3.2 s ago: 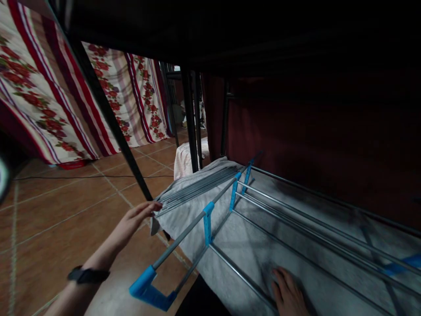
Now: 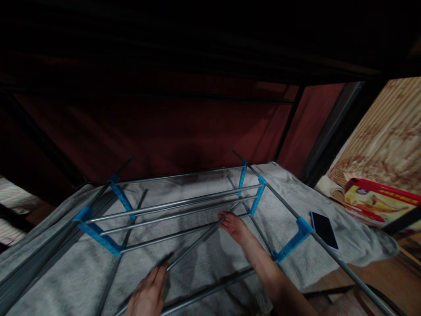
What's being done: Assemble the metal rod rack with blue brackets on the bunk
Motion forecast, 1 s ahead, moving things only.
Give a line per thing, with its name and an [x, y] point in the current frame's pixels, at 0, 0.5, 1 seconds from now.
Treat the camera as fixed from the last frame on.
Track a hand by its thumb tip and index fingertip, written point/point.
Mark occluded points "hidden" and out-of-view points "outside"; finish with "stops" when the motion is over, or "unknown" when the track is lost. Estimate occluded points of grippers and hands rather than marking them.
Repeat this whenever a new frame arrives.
gray metal rod: [193, 247] [187, 245] [198, 265]
left hand: [159, 279]/[168, 266] [168, 264]/[174, 255] [173, 294]/[183, 278]
right hand: [225, 215]/[223, 214] [220, 216]/[219, 215] [224, 235]/[222, 236]

